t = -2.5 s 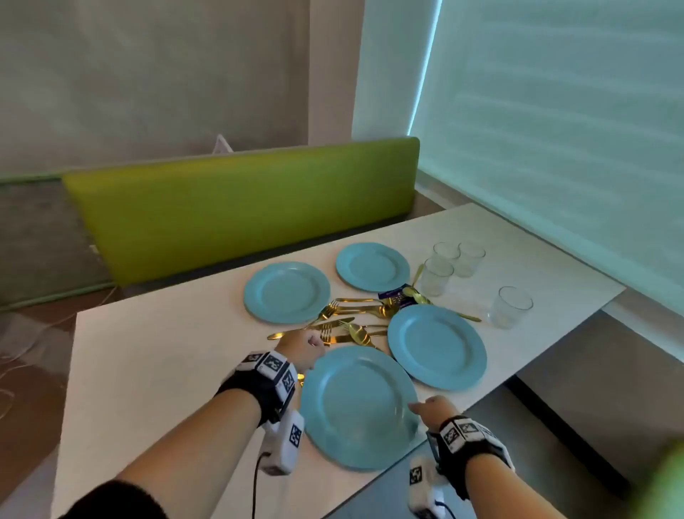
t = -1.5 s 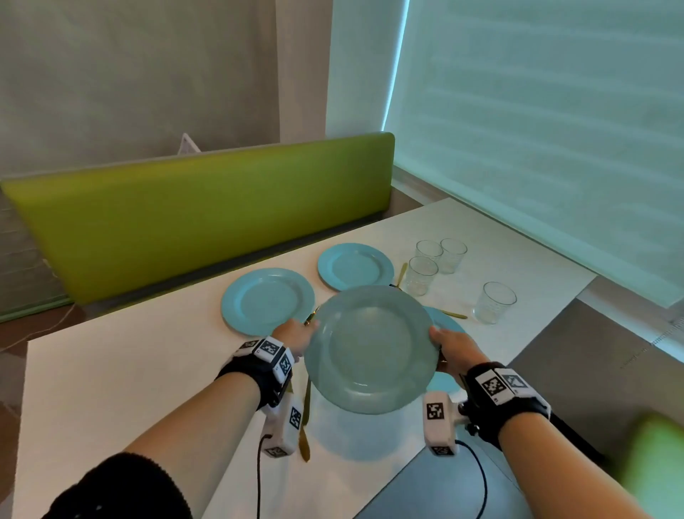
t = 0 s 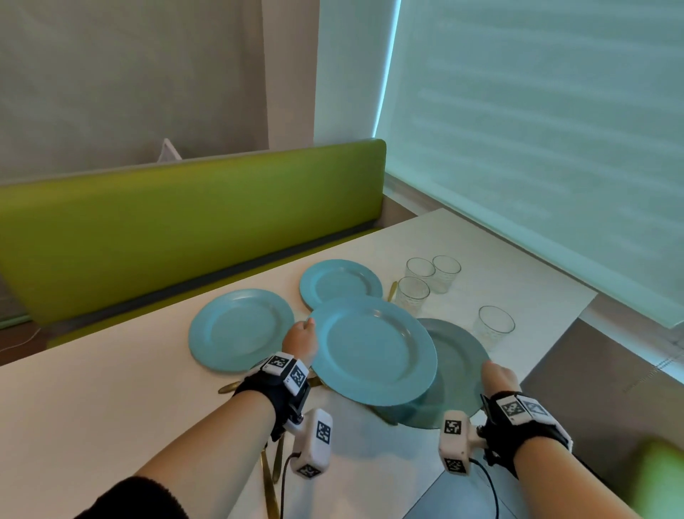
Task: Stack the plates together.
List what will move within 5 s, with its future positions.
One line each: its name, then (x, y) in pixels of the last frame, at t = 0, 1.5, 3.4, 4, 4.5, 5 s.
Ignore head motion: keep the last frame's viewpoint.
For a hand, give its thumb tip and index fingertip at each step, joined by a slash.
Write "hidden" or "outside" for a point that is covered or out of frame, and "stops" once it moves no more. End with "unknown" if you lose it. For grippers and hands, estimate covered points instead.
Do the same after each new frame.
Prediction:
light blue plate: (372, 350) (313, 318) (265, 313) (267, 311) (265, 312) (221, 359)
light blue plate: (340, 284) (340, 284) (344, 290) (334, 276) (311, 278) hidden
left hand: (308, 317)/(310, 329) (211, 344)/(211, 360) (202, 291)/(210, 296) (205, 286)/(214, 297) (192, 295)/(205, 299) (125, 355)/(122, 365)
right hand: (482, 366)/(488, 366) (344, 280)/(340, 296) (364, 292)/(369, 297) (353, 278)/(356, 279) (317, 282)/(317, 286) (265, 341)/(272, 332)

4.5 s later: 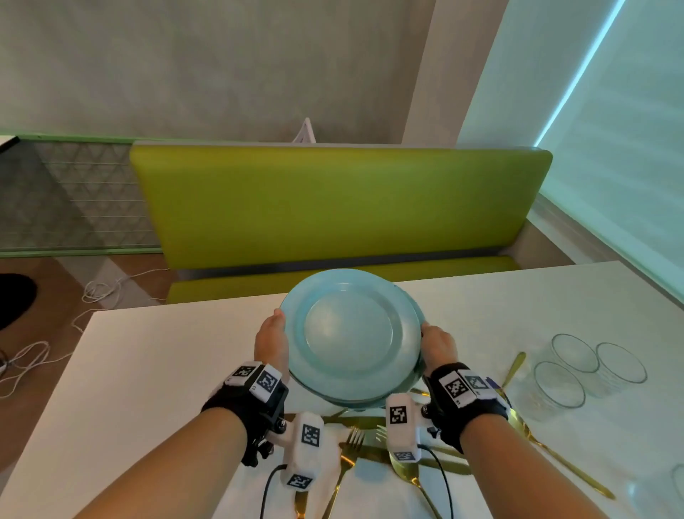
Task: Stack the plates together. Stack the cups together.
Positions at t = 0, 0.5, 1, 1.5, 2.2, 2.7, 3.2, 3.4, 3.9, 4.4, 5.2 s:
light blue plate: (351, 334) (291, 371) (227, 406) (208, 408) (184, 370) (184, 364) (183, 365) (180, 364) (178, 356) stops
left hand: (279, 307)/(291, 313) (200, 354)/(198, 359) (134, 392)/(131, 397) (110, 390)/(109, 404) (93, 374)/(72, 373) (103, 369)/(74, 370) (112, 375)/(90, 373) (100, 377)/(74, 369) (237, 337)/(232, 318) (382, 328)/(376, 311) (458, 344)/(447, 330)
right hand: (421, 332)/(419, 334) (341, 387)/(350, 375) (250, 402)/(260, 423) (229, 404)/(229, 419) (198, 367)/(241, 358) (190, 360)/(239, 350) (186, 363)/(240, 352) (190, 360)/(248, 351) (367, 406)/(381, 397) (541, 426)/(578, 433) (519, 392)/(557, 389)

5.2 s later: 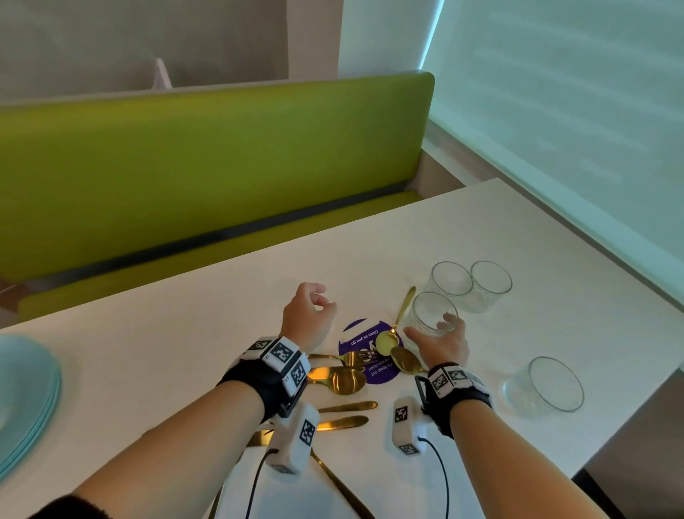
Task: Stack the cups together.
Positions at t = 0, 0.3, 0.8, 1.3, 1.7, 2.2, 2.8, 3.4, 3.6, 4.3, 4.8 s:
clear drinking glass: (431, 317) (414, 321) (428, 347) (414, 335) (396, 330) (287, 373) outside outside outside outside outside
clear drinking glass: (544, 388) (544, 388) (544, 388) (544, 388) (544, 381) (455, 376) outside outside outside outside outside
left hand: (334, 300)/(325, 287) (408, 359)/(387, 303) (448, 384)/(421, 338) (432, 360)/(407, 326) (420, 360)/(389, 324) (307, 410)/(274, 365) outside outside outside outside outside
right hand: (407, 328)/(441, 316) (391, 338)/(420, 317) (439, 378)/(458, 366) (511, 385)/(579, 402) (510, 382)/(556, 387) (419, 384)/(466, 372) outside/(75, 484) outside outside outside outside

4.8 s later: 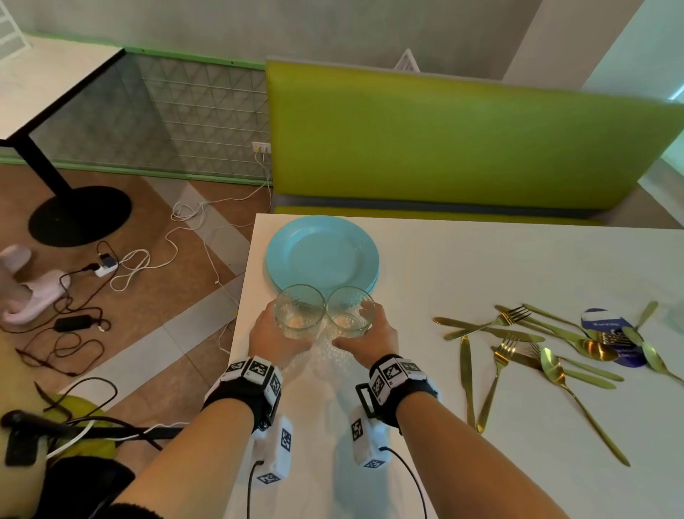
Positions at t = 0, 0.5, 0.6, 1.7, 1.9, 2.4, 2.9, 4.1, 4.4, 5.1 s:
clear drinking glass: outside outside outside outside outside outside outside (644, 278) (645, 274) (625, 282)
left hand: (319, 345)/(287, 305) (313, 339)/(283, 302) (321, 340)/(276, 301) (572, 240)/(557, 217) (594, 241)/(583, 225) (607, 243)/(600, 231) (606, 253)/(596, 239) (672, 298)/(633, 266) (673, 296)/(634, 265) (657, 310)/(615, 273)
right hand: (334, 339)/(362, 303) (340, 344)/(364, 307) (341, 346)/(366, 307) (639, 319)/(673, 310) outside outside (675, 303)/outside outside outside outside

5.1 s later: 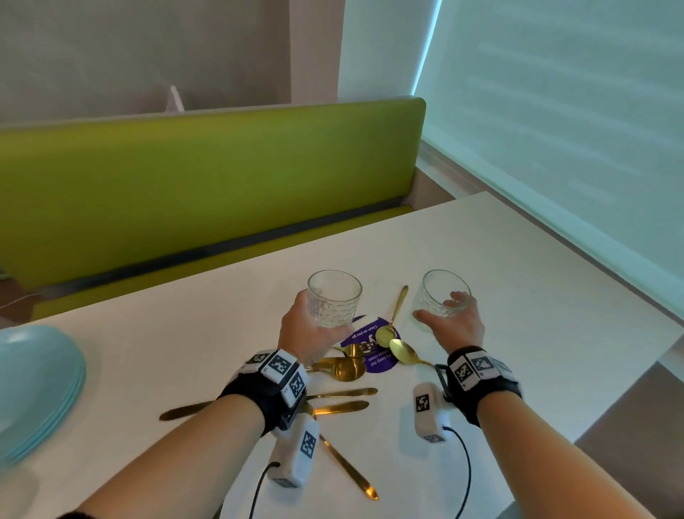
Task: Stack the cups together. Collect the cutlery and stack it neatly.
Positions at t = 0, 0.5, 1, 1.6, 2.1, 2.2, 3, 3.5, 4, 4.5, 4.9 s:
clear drinking glass: (332, 300) (97, 490) outside outside outside outside outside outside stops
clear drinking glass: (441, 297) (226, 458) outside outside outside outside outside outside stops
left hand: (354, 324)/(322, 293) outside/(102, 460) outside outside outside outside outside outside outside (189, 397)/(190, 373) (219, 395)/(218, 397)
right hand: (417, 311)/(449, 295) (190, 497)/(252, 428) outside outside outside/(50, 514) outside/(53, 511) outside/(61, 496) outside/(92, 473) outside/(139, 463) (278, 420)/(287, 395) (306, 388)/(309, 374)

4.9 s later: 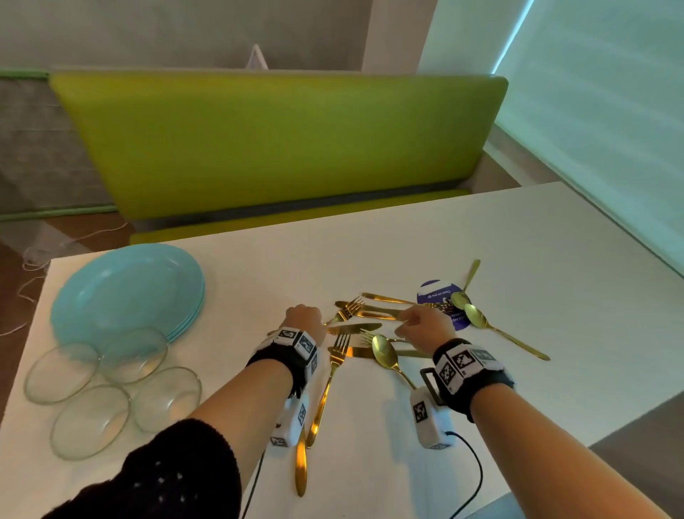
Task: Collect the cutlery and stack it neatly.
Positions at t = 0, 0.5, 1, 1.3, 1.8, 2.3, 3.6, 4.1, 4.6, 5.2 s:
gold fork: (340, 315) (338, 310) (314, 286) (317, 287) (331, 288) (361, 293) (329, 271) (329, 279) (346, 283) (333, 278)
gold fork: (330, 380) (330, 380) (329, 382) (332, 376) (347, 307) (360, 290) (329, 264) (327, 275) (346, 279) (336, 273)
gold fork: (387, 338) (387, 338) (387, 338) (387, 338) (387, 338) hidden (382, 292) (339, 281) (350, 277) (338, 272)
left hand: (319, 324)/(314, 327) (314, 320)/(316, 324) (300, 305)/(304, 302) (303, 296)/(307, 301) (321, 298)/(329, 305) (342, 308)/(357, 311) (323, 278)/(333, 284) (332, 287)/(337, 295) (335, 292)/(345, 299) (327, 288)/(339, 296)
right hand: (398, 329)/(398, 319) (364, 363)/(365, 356) (321, 370)/(337, 378) (326, 375)/(338, 379) (339, 306)/(341, 321) (350, 299)/(353, 315) (394, 296)/(393, 299) (337, 291)/(333, 299) (342, 290)/(345, 298) (411, 310)/(411, 319)

